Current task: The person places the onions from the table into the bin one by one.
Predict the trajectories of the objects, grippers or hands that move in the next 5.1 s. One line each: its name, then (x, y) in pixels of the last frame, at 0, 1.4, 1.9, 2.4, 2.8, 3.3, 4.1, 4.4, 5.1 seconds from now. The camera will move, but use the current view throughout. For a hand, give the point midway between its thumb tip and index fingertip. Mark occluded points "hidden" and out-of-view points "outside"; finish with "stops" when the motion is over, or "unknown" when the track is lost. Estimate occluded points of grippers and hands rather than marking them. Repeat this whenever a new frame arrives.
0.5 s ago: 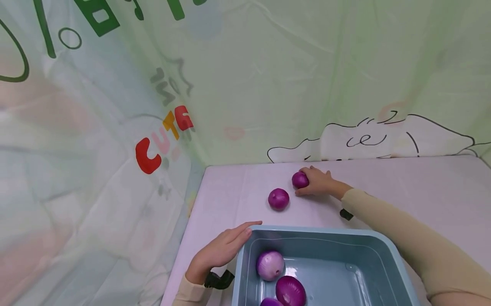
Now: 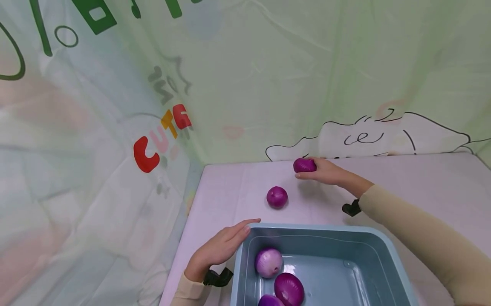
purple onion: (304, 166) (296, 192) (276, 247) (265, 274) (280, 268) (289, 273) (337, 282) stops
right hand: (311, 168) (296, 196) (278, 248) (273, 278) (292, 277) (306, 279) (300, 278) (300, 278) (277, 252)

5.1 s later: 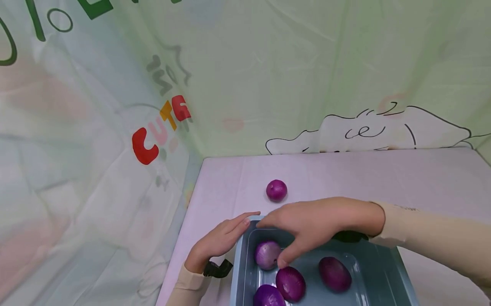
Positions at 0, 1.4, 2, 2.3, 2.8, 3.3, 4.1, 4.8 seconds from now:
purple onion: (276, 190) (276, 190) (277, 190) (277, 192) (278, 193) (284, 169) (301, 148) (280, 247)
right hand: (277, 245) (293, 156) (282, 187) (284, 192) (285, 194) (290, 172) (299, 152) (286, 252)

